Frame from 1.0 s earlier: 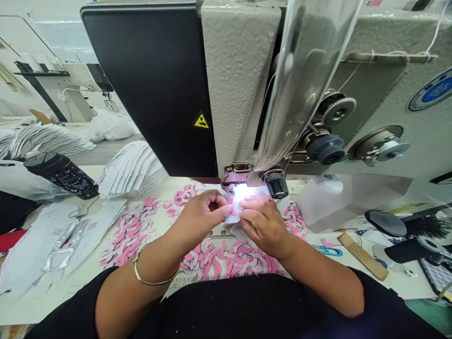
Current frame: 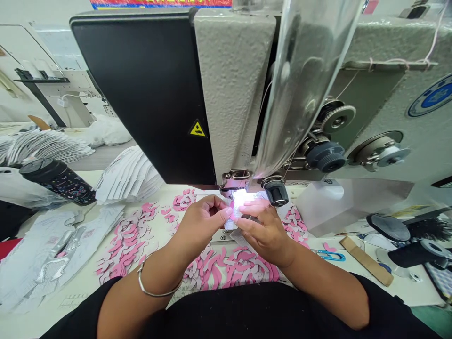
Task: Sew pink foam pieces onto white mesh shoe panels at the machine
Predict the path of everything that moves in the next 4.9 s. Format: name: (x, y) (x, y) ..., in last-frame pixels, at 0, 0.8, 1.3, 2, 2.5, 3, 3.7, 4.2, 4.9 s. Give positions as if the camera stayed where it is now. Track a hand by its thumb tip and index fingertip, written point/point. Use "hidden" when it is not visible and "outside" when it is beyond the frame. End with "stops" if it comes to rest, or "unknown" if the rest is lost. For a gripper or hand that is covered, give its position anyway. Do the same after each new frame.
white mesh shoe panel: (239, 209) (236, 210) (237, 209) (238, 209) (238, 208) (240, 209) (241, 210) (253, 214) (265, 221)
curved pink foam piece: (234, 212) (235, 213) (236, 214) (236, 210) (237, 209) (237, 208) (237, 201) (236, 199) hidden
right hand: (245, 222)/(235, 221) (248, 222)/(238, 226) (248, 222)/(238, 226) (248, 215)/(238, 217) (249, 216)/(239, 216) (249, 214)/(240, 216) (246, 212)/(237, 212) (244, 220)/(234, 206) (245, 215)/(236, 205)

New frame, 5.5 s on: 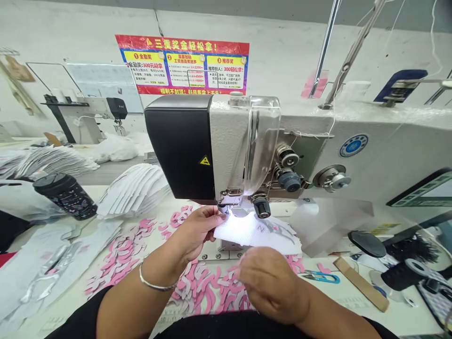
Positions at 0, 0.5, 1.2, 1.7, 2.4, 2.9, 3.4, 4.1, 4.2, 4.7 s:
white mesh shoe panel: (256, 232) (255, 235) (255, 233) (255, 233) (244, 228) (242, 227) (241, 228) stops
curved pink foam piece: hidden hidden (230, 266) (214, 240) (230, 228) (228, 228) (230, 228) (232, 227) (231, 225) (236, 223)
left hand: (229, 214)/(224, 218) (209, 222)/(205, 228) (225, 269)/(227, 269) (218, 241)/(212, 244) (229, 222)/(223, 229) (229, 224)/(224, 231) (229, 220)/(222, 226) (233, 219)/(227, 214) (233, 220)/(229, 217) (232, 217)/(229, 221)
right hand: (248, 279)/(232, 278) (246, 254)/(242, 253) (239, 270)/(237, 272) (251, 284)/(247, 277) (247, 242)/(237, 233) (247, 241)/(233, 234) (249, 239)/(233, 233) (252, 236)/(233, 232) (252, 236)/(234, 233) (254, 232)/(238, 229)

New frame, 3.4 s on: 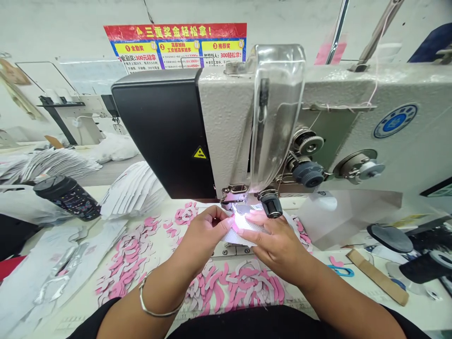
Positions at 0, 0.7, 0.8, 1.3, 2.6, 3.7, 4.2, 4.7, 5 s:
white mesh shoe panel: (247, 225) (244, 225) (243, 224) (244, 224) (241, 221) (243, 217) (242, 212) (240, 211) (243, 238)
curved pink foam piece: (236, 226) (237, 225) (237, 223) (241, 220) (246, 221) hidden hidden hidden (229, 248)
left hand: (234, 218)/(227, 224) (238, 217)/(231, 212) (238, 217)/(234, 214) (237, 214)/(234, 219) (236, 216)/(234, 216) (234, 209)/(229, 216) (233, 205)/(226, 216) (231, 214)/(229, 216) (215, 229)/(223, 232)
right hand: (256, 237)/(239, 232) (260, 233)/(239, 231) (260, 233)/(240, 232) (261, 228)/(244, 227) (255, 230)/(241, 224) (250, 229)/(239, 216) (250, 226)/(239, 219) (257, 222)/(239, 217) (255, 245)/(245, 253)

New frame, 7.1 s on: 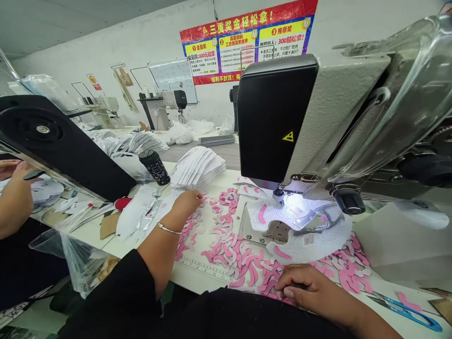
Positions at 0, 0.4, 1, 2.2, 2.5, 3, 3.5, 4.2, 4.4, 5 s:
white mesh shoe panel: (300, 226) (300, 226) (300, 226) (296, 217) (296, 218) (294, 214) (294, 216) (293, 216) (293, 217) (291, 213)
curved pink foam piece: (262, 214) (262, 214) (262, 214) hidden hidden hidden hidden (264, 225) (266, 227) (268, 225)
curved pink foam piece: (282, 252) (282, 252) hidden (282, 247) (283, 249) (284, 249) (283, 250) (287, 254) (296, 260) (299, 254)
curved pink foam piece: hidden (212, 202) (247, 233) (284, 213) (286, 216) (287, 214) (288, 216) (288, 214) (288, 213) (287, 208)
left hand: (203, 200)/(201, 197) (215, 200)/(214, 197) (242, 229)/(243, 229) (283, 207)/(278, 209) (284, 208)/(278, 212) (284, 209)/(275, 212) (285, 208)/(274, 212) (288, 208)/(279, 203) (288, 207)/(280, 200) (288, 206)/(283, 200)
right hand: (284, 292)/(279, 297) (284, 293)/(276, 293) (281, 278)/(274, 266) (302, 225)/(297, 220) (302, 226)/(296, 220) (302, 226)/(291, 217) (303, 226)/(295, 215) (307, 224)/(292, 217) (307, 220)/(291, 216) (307, 217)/(291, 213)

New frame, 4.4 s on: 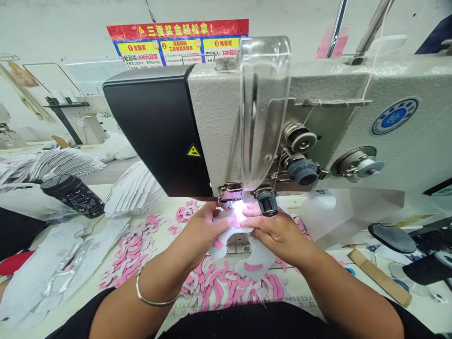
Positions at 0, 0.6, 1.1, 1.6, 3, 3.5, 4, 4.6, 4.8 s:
curved pink foam piece: (218, 243) (219, 240) (220, 241) (220, 240) (218, 238) (219, 237) (220, 237) (221, 235) (219, 232)
curved pink foam piece: (253, 266) (254, 259) (247, 264) (243, 266) (241, 265) (247, 264) stops
curved pink foam piece: (237, 222) (236, 218) (236, 217) (238, 218) (236, 218) (235, 216) (237, 215) (237, 213) (237, 211)
left hand: (236, 216)/(230, 209) (236, 215)/(232, 209) (233, 216)/(229, 212) (234, 216)/(232, 211) (234, 217)/(234, 213) (238, 214)/(236, 216) (239, 215)/(237, 213) (236, 214)/(230, 214) (233, 213)/(222, 214)
right hand: (254, 225)/(238, 225) (254, 222)/(238, 222) (245, 220)/(242, 217) (247, 226)/(245, 213) (249, 229)/(242, 220) (248, 227)/(242, 221) (248, 225)/(243, 219) (249, 222)/(243, 217) (251, 222)/(242, 218)

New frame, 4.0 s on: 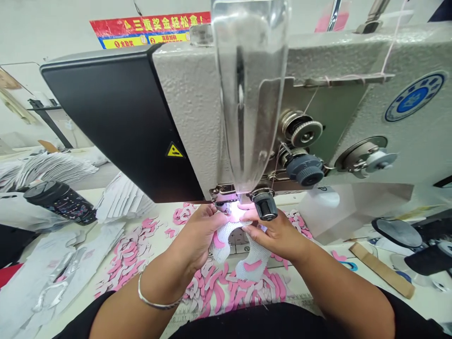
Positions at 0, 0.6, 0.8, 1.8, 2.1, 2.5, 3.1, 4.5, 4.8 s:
white mesh shoe panel: (237, 226) (237, 226) (236, 226) (232, 246) (235, 249) (237, 249) (240, 246) (237, 248) (236, 248)
curved pink foam piece: (218, 241) (218, 238) (216, 236) (216, 251) (209, 260) (209, 258) hidden hidden hidden
left hand: (236, 218)/(234, 215) (233, 215)/(227, 216) (230, 215)/(218, 217) (231, 219)/(231, 221) (232, 217)/(232, 219) (231, 226)/(227, 234) (226, 224)/(229, 223) (228, 230)/(232, 219) (227, 227)/(230, 218)
right hand: (246, 227)/(241, 221) (248, 223)/(241, 219) (249, 223)/(240, 220) (246, 231)/(232, 221) (252, 229)/(237, 221) (258, 225)/(236, 218) (258, 226)/(240, 218) (251, 229)/(235, 219) (250, 230)/(237, 221)

